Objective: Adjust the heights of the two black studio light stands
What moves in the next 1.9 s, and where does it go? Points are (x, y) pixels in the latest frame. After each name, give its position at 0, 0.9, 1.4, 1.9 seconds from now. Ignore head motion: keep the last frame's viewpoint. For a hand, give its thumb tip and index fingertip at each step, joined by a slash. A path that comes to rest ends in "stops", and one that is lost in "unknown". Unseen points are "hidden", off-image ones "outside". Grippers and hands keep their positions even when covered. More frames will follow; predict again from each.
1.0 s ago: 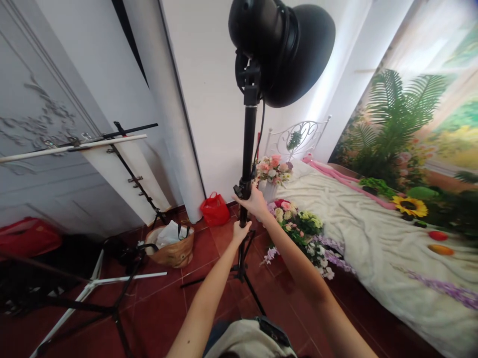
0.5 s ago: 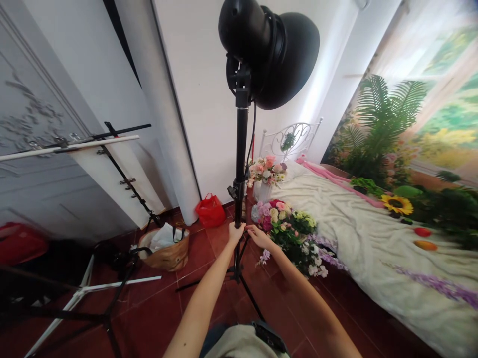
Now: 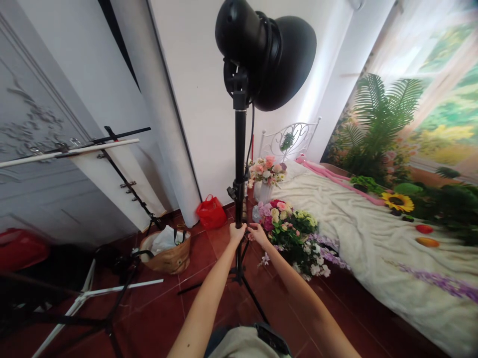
right hand: (248, 228)/(249, 226) (250, 233)/(249, 231) (248, 227)/(248, 229) (253, 237)/(246, 228)

